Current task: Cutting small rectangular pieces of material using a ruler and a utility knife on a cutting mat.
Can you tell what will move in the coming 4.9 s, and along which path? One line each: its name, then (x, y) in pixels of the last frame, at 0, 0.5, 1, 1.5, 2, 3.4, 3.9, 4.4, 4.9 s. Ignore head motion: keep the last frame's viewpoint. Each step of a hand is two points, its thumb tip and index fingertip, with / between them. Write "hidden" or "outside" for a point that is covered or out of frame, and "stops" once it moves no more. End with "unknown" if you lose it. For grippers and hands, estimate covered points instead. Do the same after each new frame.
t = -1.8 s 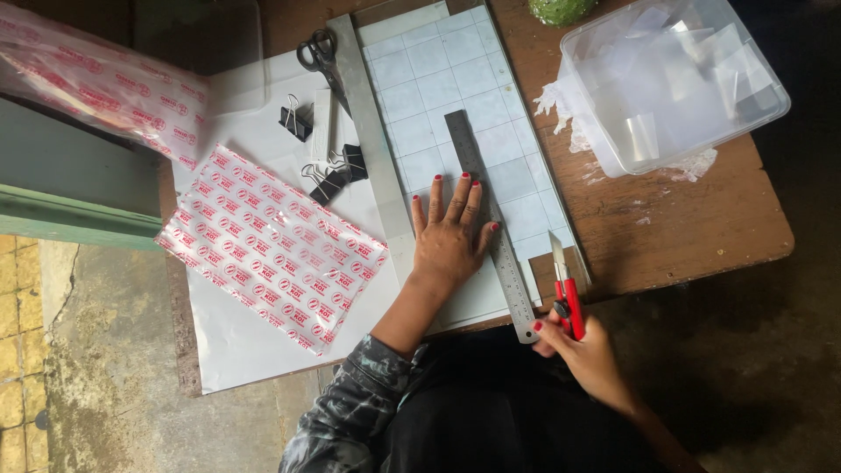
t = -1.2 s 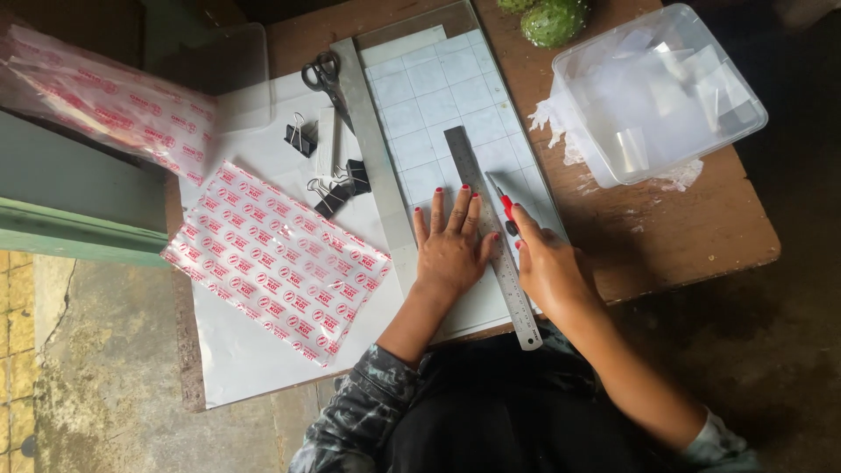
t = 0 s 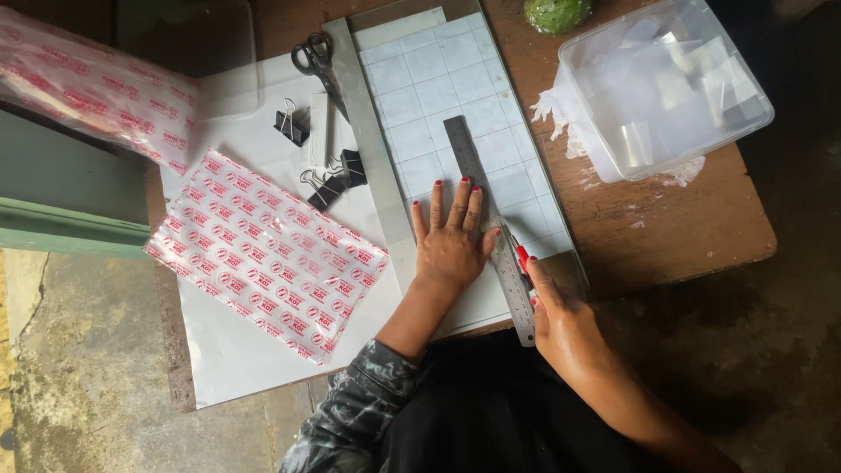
steel ruler: (493, 231) (493, 233) (493, 234) (494, 234) (489, 227) (645, 163) (612, 166) (574, 189) (503, 223)
red utility knife: (523, 259) (506, 176) (483, 161) (727, 29) (560, 285) (759, 317) (725, 313) (687, 309) (596, 300)
clear plastic strip: (459, 197) (459, 197) (459, 197) (459, 197) (459, 197) (476, 202) stops
small clear plastic piece: hidden (514, 189) (518, 190) (690, 105) hidden hidden hidden hidden hidden
right hand: (532, 299)/(524, 256) (517, 217)/(530, 181) (519, 200)/(519, 183) (668, 110)/(719, 103) (532, 332)/(544, 335) (654, 332)/(681, 342) (634, 336)/(659, 342) (613, 338)/(638, 342) (557, 336)/(572, 340)

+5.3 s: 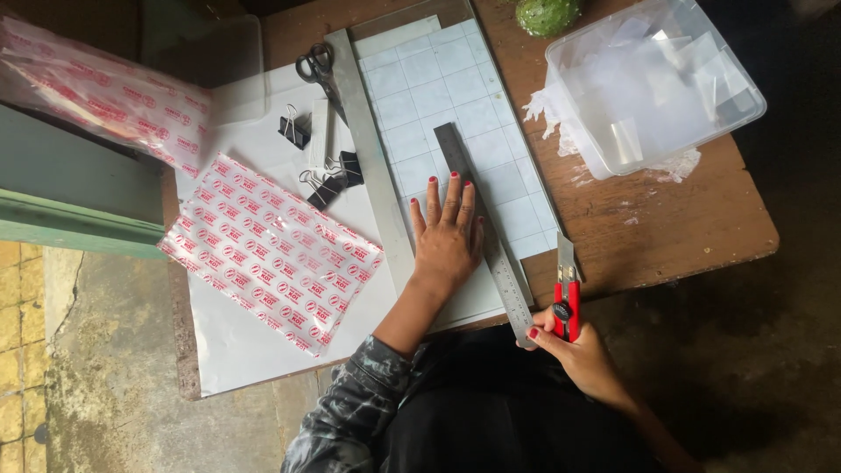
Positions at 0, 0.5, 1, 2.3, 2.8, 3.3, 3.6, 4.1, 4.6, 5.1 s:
steel ruler: (486, 234) (487, 233) (487, 231) (485, 229) (487, 231) (487, 232) (487, 232) (487, 232) (486, 231) (619, 155)
red utility knife: (566, 289) (563, 288) (564, 273) (505, 234) (530, 256) (480, 169) (475, 170) (685, 13) (553, 286) (720, 280)
clear plastic strip: (461, 196) (461, 194) (431, 197) (431, 197) (431, 197) (431, 197) (431, 197) (431, 197) (431, 197) (441, 196)
small clear plastic piece: hidden hidden hidden hidden (503, 184) (508, 187) (507, 188) (661, 82) hidden hidden
left hand: (479, 223)/(470, 186) (481, 225)/(470, 189) (483, 225)/(469, 188) (483, 222)/(471, 186) (483, 224)/(471, 187) (485, 220)/(471, 187) (483, 218)/(470, 186) (483, 221)/(468, 190) (474, 225)/(451, 193) (495, 232)/(471, 193)
right hand: (532, 332)/(539, 336) (530, 332)/(542, 335) (555, 305)/(556, 285) (521, 276)/(514, 234) (542, 294)/(534, 250) (511, 210)/(514, 185) (510, 206)/(511, 188) (648, 93)/(686, 75) (530, 336)/(546, 341) (632, 319)/(658, 315)

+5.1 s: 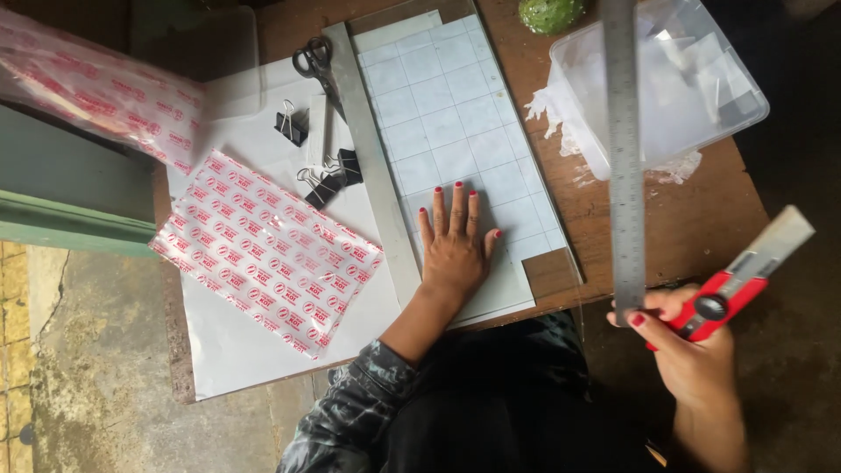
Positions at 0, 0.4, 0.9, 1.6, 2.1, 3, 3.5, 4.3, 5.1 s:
steel ruler: (626, 158) (631, 155) (629, 156) (542, 193) (484, 226) stops
red utility knife: (727, 285) (740, 290) (739, 293) (640, 288) (563, 290) (568, 277) (501, 204) (506, 239) (501, 147)
clear plastic strip: (447, 198) (469, 190) (478, 188) (475, 191) (461, 196) (442, 198) stops
left hand: (497, 233)/(474, 193) (521, 228)/(495, 187) (542, 222)/(513, 181) (488, 222)/(463, 185) (470, 229)/(456, 187) (481, 227)/(468, 190) stops
right hand: (637, 323)/(663, 319) (648, 320)/(673, 325) (650, 319)/(676, 326) (582, 327)/(600, 330) (528, 333)/(542, 335) (553, 311)/(553, 286) (517, 246)/(506, 205) (522, 287)/(508, 240) (511, 186)/(525, 162)

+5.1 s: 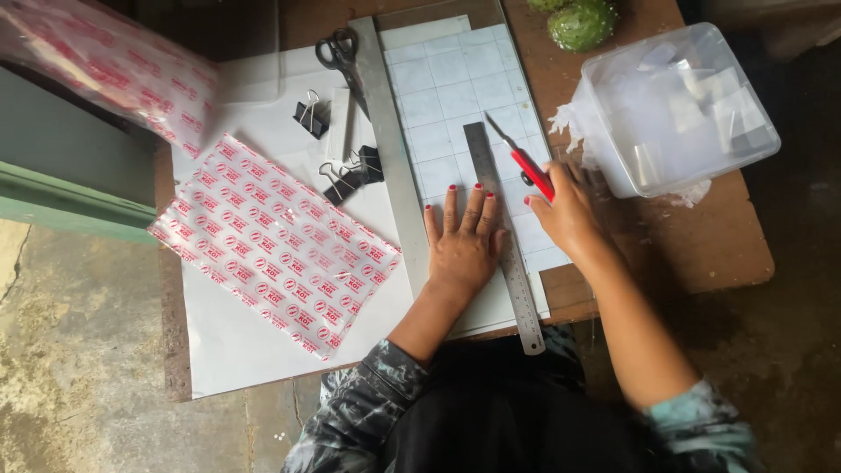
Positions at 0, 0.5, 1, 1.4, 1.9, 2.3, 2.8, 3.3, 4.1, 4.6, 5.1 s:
steel ruler: (503, 238) (502, 237) (502, 236) (502, 236) (502, 238) (506, 239) (506, 239) (503, 234) (677, 178) (621, 175) (504, 226)
red utility knife: (520, 158) (509, 149) (525, 196) (515, 219) (554, 212) (507, 172) (717, 97) (586, 305) (750, 325) (701, 315) (589, 304)
small clear plastic piece: hidden hidden hidden hidden (523, 195) (529, 197) (684, 137) (643, 166) stops
right hand: (527, 197)/(543, 174) (532, 190)/(535, 172) (535, 234)/(535, 191) (533, 257)/(526, 210) (557, 247)/(563, 218) (533, 209)/(533, 194) (689, 152)/(727, 142) (544, 341)/(563, 352) (654, 334)/(681, 346) (622, 336)/(647, 340) (550, 337)/(564, 340)

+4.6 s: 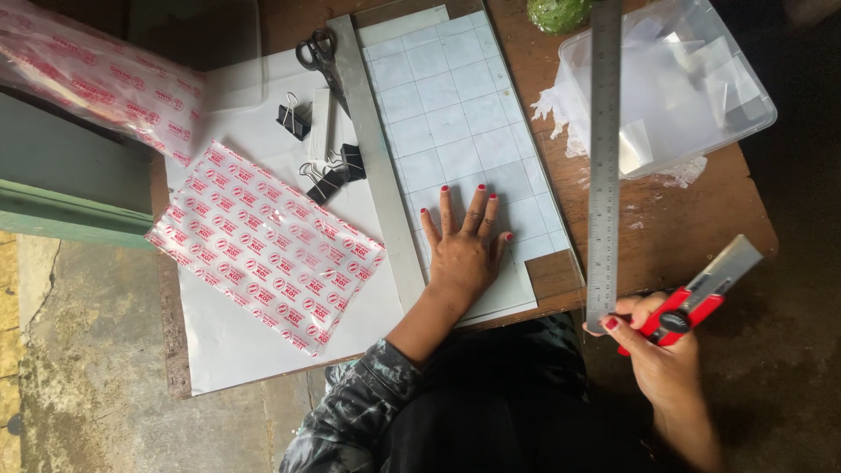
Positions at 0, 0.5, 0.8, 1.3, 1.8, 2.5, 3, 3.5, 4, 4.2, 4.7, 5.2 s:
steel ruler: (605, 158) (492, 216) (489, 225) stops
red utility knife: (691, 300) (579, 292) (568, 292) (562, 288) (563, 272) (500, 201) (507, 234) (544, 234) (475, 151) (472, 156) (505, 135) (706, 32)
clear plastic strip: (468, 194) (465, 194) (463, 197) (464, 194) (431, 200) stops
small clear plastic piece: hidden hidden hidden hidden hidden hidden hidden (507, 181) (513, 184) (511, 186) (529, 181) (678, 96)
left hand: (506, 237)/(493, 197) (472, 231)/(461, 184) (482, 222)/(470, 187) (486, 224)/(473, 188) (489, 225)/(474, 187) (488, 224)/(475, 188) (487, 224)/(474, 191) (486, 227)/(475, 190) (487, 228)/(476, 190) (486, 229)/(476, 191) (484, 228)/(475, 190) (489, 223)/(476, 187)
right hand: (610, 324)/(636, 328) (540, 328)/(554, 330) (534, 328)/(545, 329) (530, 334)/(534, 330) (552, 308)/(554, 302) (516, 241)/(507, 202) (525, 280)/(513, 232) (554, 273)/(556, 228) (514, 195)/(514, 169) (514, 194)/(511, 174) (538, 179)/(537, 165) (668, 110)/(690, 97)

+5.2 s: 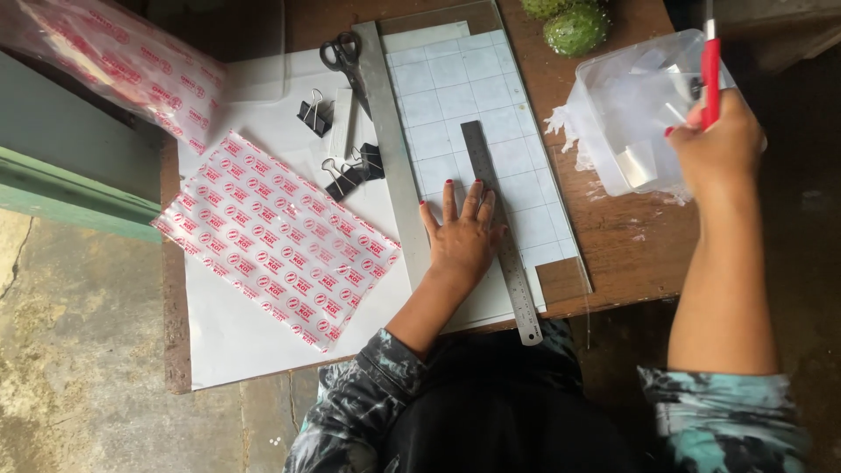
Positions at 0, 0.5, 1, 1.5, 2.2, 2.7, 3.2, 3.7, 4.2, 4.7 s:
steel ruler: (501, 233) (500, 233) (559, 220) (559, 213) (556, 209) stops
red utility knife: (711, 66) (554, 294) (634, 272) (621, 268) (622, 270) (618, 261) (614, 254) (584, 195) (580, 154) (564, 134)
clear plastic strip: hidden hidden hidden hidden hidden (316, 241) (386, 236) (459, 269) (460, 235) (457, 235)
left hand: (501, 229)/(489, 194) (501, 233)/(481, 186) (499, 210)/(489, 192) (310, 95)/(315, 110) (45, 18)/outside (345, 246)/(309, 205) (369, 238)/(373, 221) (446, 260)/(460, 247) (376, 239)/(371, 243) (381, 260)/(372, 254)
right hand: (672, 133)/(694, 122) (534, 333)/(536, 335) (591, 316)/(605, 311) (587, 307)/(591, 304) (584, 306)/(590, 306) (583, 300)/(590, 297) (581, 284)/(601, 289) (524, 260)/(550, 248) (541, 214)/(560, 203) (532, 194)/(545, 184)

